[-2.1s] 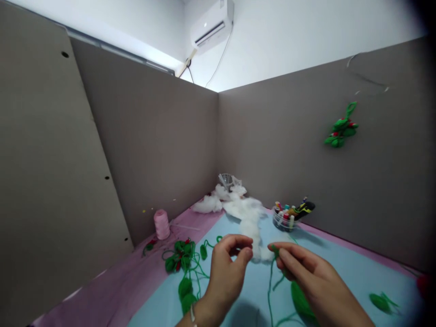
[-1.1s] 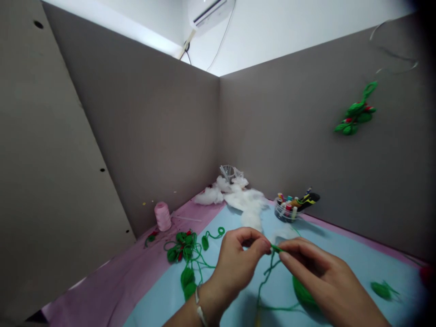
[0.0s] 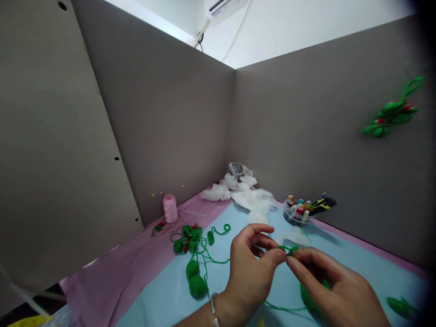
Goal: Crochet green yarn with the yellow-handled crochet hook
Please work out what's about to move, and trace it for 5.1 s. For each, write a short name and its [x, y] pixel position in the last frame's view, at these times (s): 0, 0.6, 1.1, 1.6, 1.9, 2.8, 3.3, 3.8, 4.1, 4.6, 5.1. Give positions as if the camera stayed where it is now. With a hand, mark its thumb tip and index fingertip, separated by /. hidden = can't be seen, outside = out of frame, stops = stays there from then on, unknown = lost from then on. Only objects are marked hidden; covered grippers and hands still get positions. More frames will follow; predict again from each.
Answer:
green yarn with small crocheted loop: [289, 250] [294, 248] [287, 257] [287, 262] [285, 259] [280, 263] [284, 269] [280, 259] [278, 259] [274, 253] [275, 257]
left hand: [285, 257]/[273, 232] [286, 259]/[294, 256] [280, 253]/[288, 257] [278, 260]/[287, 265] [285, 261]/[279, 257] [307, 291]/[278, 265] [284, 273]/[279, 274] [294, 266]/[277, 258] [278, 250]/[268, 256] [274, 246]/[266, 252] [277, 248]/[267, 259]
right hand: [288, 257]/[289, 268] [292, 252]/[297, 251] [290, 257]/[289, 254] [289, 253]/[296, 253] [295, 256]/[291, 251] [288, 267]/[288, 277] [287, 266]/[292, 282] [283, 261]/[291, 277] [283, 254]/[280, 259] [277, 258]/[275, 260] [278, 253]/[278, 266]

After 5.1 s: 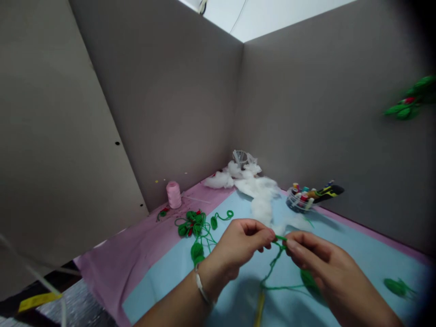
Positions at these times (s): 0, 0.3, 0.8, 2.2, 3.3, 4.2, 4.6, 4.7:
green yarn with small crocheted loop: [281, 241] [279, 239] [280, 241] [276, 239] [283, 243] [283, 243] [289, 248] [291, 249]
left hand: [284, 232]/[272, 243] [271, 229]/[271, 237] [283, 232]/[273, 245] [272, 238]/[278, 241] [277, 244]/[282, 244] [272, 241]/[280, 245] [278, 248]/[285, 249] [281, 251]/[289, 252]
right hand: [283, 237]/[282, 249] [287, 238]/[283, 251] [283, 237]/[280, 247] [278, 247]/[277, 244] [286, 248]/[286, 242] [280, 248]/[281, 248] [290, 247]/[296, 256] [291, 247]/[298, 254]

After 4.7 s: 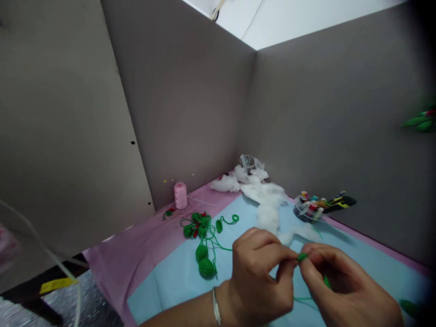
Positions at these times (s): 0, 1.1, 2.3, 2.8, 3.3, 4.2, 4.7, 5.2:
green yarn with small crocheted loop: [302, 257] [288, 245] [283, 240] [281, 245] [281, 247] [262, 233] [281, 244] [272, 242]
left hand: [291, 258]/[300, 260] [290, 249]/[284, 249] [280, 244]/[274, 245] [280, 240]/[273, 242] [274, 242]/[273, 239] [258, 233]/[257, 230] [273, 242]/[272, 238] [269, 240]/[267, 237]
right hand: [301, 255]/[308, 263] [286, 261]/[287, 259] [291, 249]/[288, 249] unknown

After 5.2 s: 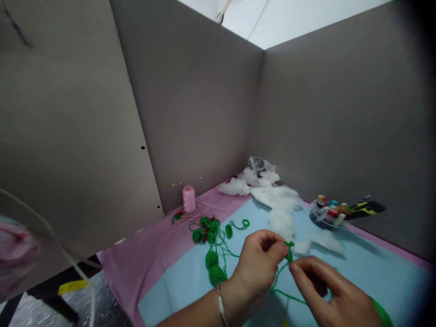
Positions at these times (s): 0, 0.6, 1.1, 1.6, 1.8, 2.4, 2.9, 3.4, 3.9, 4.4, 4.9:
green yarn with small crocheted loop: [290, 252] [296, 258] [296, 260] [298, 258] [295, 256] [284, 249] [306, 271] [303, 260] [302, 261] [295, 251] [291, 257]
left hand: [286, 249]/[284, 246] [291, 252]/[290, 250] [299, 258]/[291, 255] [298, 255]/[291, 255] [291, 255]/[289, 252] [277, 242]/[276, 241] [299, 266]/[303, 266] [296, 259]/[296, 257] [313, 270]/[297, 256] [306, 261]/[290, 243] [305, 249]/[290, 252]
right hand: [292, 268]/[292, 280] [298, 268]/[298, 275] [298, 272]/[297, 271] [303, 264]/[301, 249] [306, 272]/[287, 255] [311, 269]/[309, 273] [312, 258]/[311, 264] [309, 253]/[297, 248] [303, 261]/[301, 262] [298, 255]/[288, 250] [297, 263]/[294, 273]

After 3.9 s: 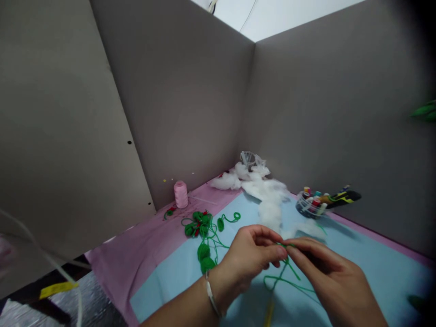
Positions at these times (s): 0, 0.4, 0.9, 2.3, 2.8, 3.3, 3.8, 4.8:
green yarn with small crocheted loop: [285, 249] [280, 239] [275, 246] [278, 245] [281, 242] [283, 244] [291, 246] [280, 244]
left hand: [294, 256]/[281, 244] [288, 248]/[275, 233] [287, 237]/[275, 241] [278, 229]/[273, 235] [282, 229]/[276, 234] [279, 233]/[278, 237] [294, 250]/[289, 249] [293, 233]/[280, 243]
right hand: [286, 249]/[285, 249] [282, 243]/[274, 239] [280, 250]/[279, 260] [280, 251]/[287, 255] [293, 243]/[291, 247] [293, 247]/[293, 244] [309, 240]/[311, 238] [287, 244]/[286, 252]

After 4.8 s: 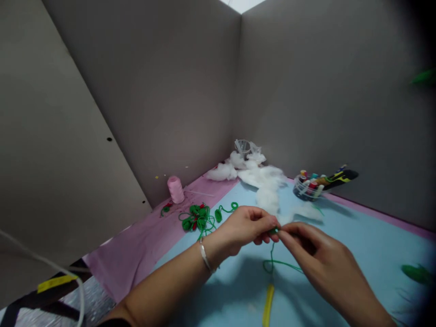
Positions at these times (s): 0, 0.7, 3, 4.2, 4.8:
green yarn with small crocheted loop: [276, 231] [274, 219] [277, 226] [277, 227] [280, 225]
left hand: [288, 219]/[276, 230] [276, 225]/[277, 225] [279, 221]/[278, 232] stops
right hand: [282, 230]/[282, 238] [285, 226]/[282, 221] [278, 227]/[280, 228] [277, 226]/[282, 230] [277, 231]/[280, 232]

